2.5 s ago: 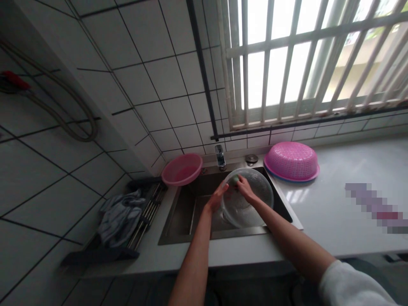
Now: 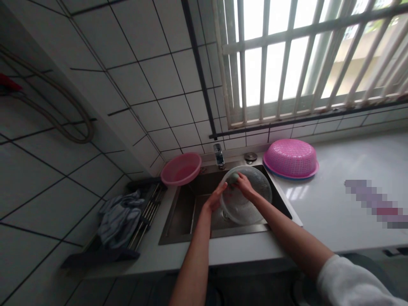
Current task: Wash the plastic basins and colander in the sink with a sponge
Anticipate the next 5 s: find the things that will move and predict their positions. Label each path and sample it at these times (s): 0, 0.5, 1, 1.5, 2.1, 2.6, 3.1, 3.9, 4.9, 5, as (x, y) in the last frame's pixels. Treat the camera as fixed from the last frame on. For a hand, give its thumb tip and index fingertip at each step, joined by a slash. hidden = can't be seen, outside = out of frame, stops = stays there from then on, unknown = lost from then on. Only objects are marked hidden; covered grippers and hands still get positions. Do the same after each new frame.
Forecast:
green sponge: (233, 178) (230, 182) (230, 181) (229, 182) (236, 178) (231, 180) (227, 187) (236, 177) (237, 178) (231, 181)
right hand: (232, 179)/(230, 178) (230, 182)/(228, 183) (229, 183)/(227, 184) (228, 185)/(226, 184) (233, 178)/(231, 179) (230, 181)/(228, 180) (226, 189)/(224, 188) (234, 177)/(232, 177) (235, 176)/(233, 176) (230, 183)/(228, 183)

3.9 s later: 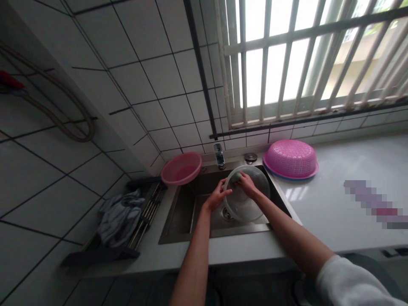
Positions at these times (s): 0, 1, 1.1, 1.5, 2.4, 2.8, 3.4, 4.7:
translucent white plastic basin: (247, 194) (247, 195) (246, 196) (243, 197) (237, 189) (239, 193) (242, 199) (233, 203)
green sponge: (237, 178) (237, 178) (231, 181) (237, 179) (232, 199) (232, 181) (224, 195) (235, 184)
left hand: (230, 189)/(230, 180) (230, 187)/(231, 178) (229, 187)/(231, 178) (229, 187)/(229, 178) (223, 182)/(222, 175) unknown
right hand: (235, 177)/(232, 177) (236, 176)/(234, 176) (231, 183)/(229, 184) (236, 181)/(234, 181) (233, 200)/(232, 199) (230, 185)/(227, 183) (228, 197)/(223, 193) (240, 178)/(235, 180)

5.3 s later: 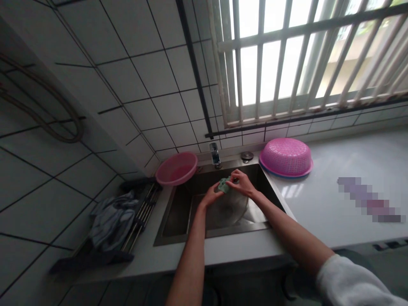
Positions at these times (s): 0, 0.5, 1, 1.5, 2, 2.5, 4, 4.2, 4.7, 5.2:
green sponge: (223, 185) (228, 178) (226, 187) (229, 181) (231, 180) (234, 178) (229, 183) (233, 179) (227, 185) (232, 180)
left hand: (226, 192)/(225, 182) (221, 191)/(220, 180) (223, 191)/(222, 180) (221, 191)/(220, 179) (221, 192)/(223, 180) (217, 183)/(218, 177) (223, 186)/(223, 183) (221, 184)/(221, 183) stops
right hand: (229, 183)/(231, 184) (237, 174)/(235, 173) (230, 183)/(227, 181) (237, 175)/(233, 172) (235, 184)/(226, 177) (236, 180)/(229, 175) (233, 184)/(227, 181) (234, 182)/(228, 178) (231, 185)/(224, 180) (236, 182)/(229, 177)

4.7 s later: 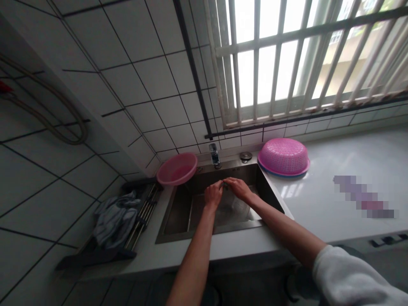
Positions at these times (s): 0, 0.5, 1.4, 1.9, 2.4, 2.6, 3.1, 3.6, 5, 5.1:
translucent white plastic basin: (231, 204) (231, 202) (229, 200) (230, 200) (229, 199) (230, 202) (231, 204) (233, 203) (229, 195) (228, 195)
green sponge: (226, 184) (231, 180) (235, 179) (234, 179) (234, 178) (228, 180) (226, 184) hidden (240, 175) (238, 177)
left hand: (222, 185)/(223, 184) (221, 183)/(221, 182) (217, 182)/(218, 180) (217, 182)/(217, 181) (217, 182)/(217, 181) (218, 183)/(219, 181) (221, 185)/(223, 180) (220, 183)/(221, 182) (213, 185)/(210, 177) (212, 185)/(208, 177)
right hand: (230, 184)/(223, 180) (235, 181)/(227, 177) (237, 180)/(230, 176) (234, 180)/(229, 176) (235, 181)/(230, 175) (234, 182)/(227, 176) (232, 184)/(224, 179) (233, 183)/(224, 177) (241, 177)/(236, 170) (241, 177)/(235, 170)

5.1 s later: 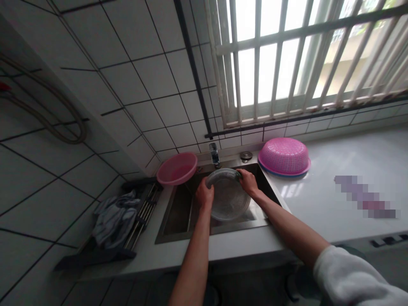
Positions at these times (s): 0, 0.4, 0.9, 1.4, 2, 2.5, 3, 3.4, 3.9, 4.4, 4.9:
translucent white plastic basin: (228, 195) (231, 201) (231, 201) (230, 200) (227, 194) (229, 196) (231, 202) (232, 194) (228, 192) (232, 202) (226, 189)
left hand: (212, 184)/(208, 176) (218, 184)/(220, 180) (216, 182)/(217, 180) (215, 182)/(217, 180) (211, 180)/(211, 179) (214, 180)/(214, 178) (219, 183)/(221, 180) (218, 184)/(216, 175) (211, 179)/(210, 178) (222, 183)/(225, 181) (207, 178)/(207, 177)
right hand: (241, 177)/(235, 170) (234, 182)/(225, 177) (235, 180)/(228, 174) (235, 180)/(228, 174) (239, 177)/(234, 171) (237, 178)/(231, 172) (233, 182)/(224, 176) (242, 177)/(234, 172) (240, 175)/(236, 171) (232, 183)/(223, 179) (242, 174)/(239, 169)

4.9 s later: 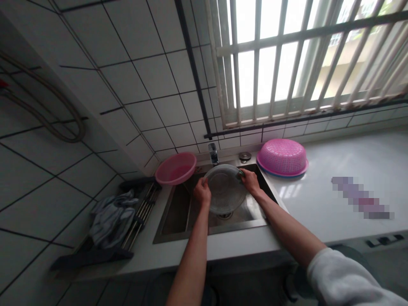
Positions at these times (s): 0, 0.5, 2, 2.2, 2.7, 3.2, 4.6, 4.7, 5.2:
translucent white plastic basin: (226, 190) (230, 201) stops
green sponge: (241, 175) hidden (236, 176) (232, 178) (230, 180) hidden hidden hidden (233, 177)
left hand: (207, 179)/(206, 177) (218, 182)/(221, 182) (214, 181)/(215, 177) (216, 182)/(217, 178) (219, 182)/(220, 179) (217, 182)/(218, 179) stops
right hand: (241, 174)/(238, 169) (233, 182)/(225, 176) (235, 176)/(232, 172) (233, 176)/(229, 174) (231, 180)/(226, 175) (236, 179)/(227, 172) (235, 180)/(227, 175) (234, 181)/(225, 175) (236, 179)/(229, 173)

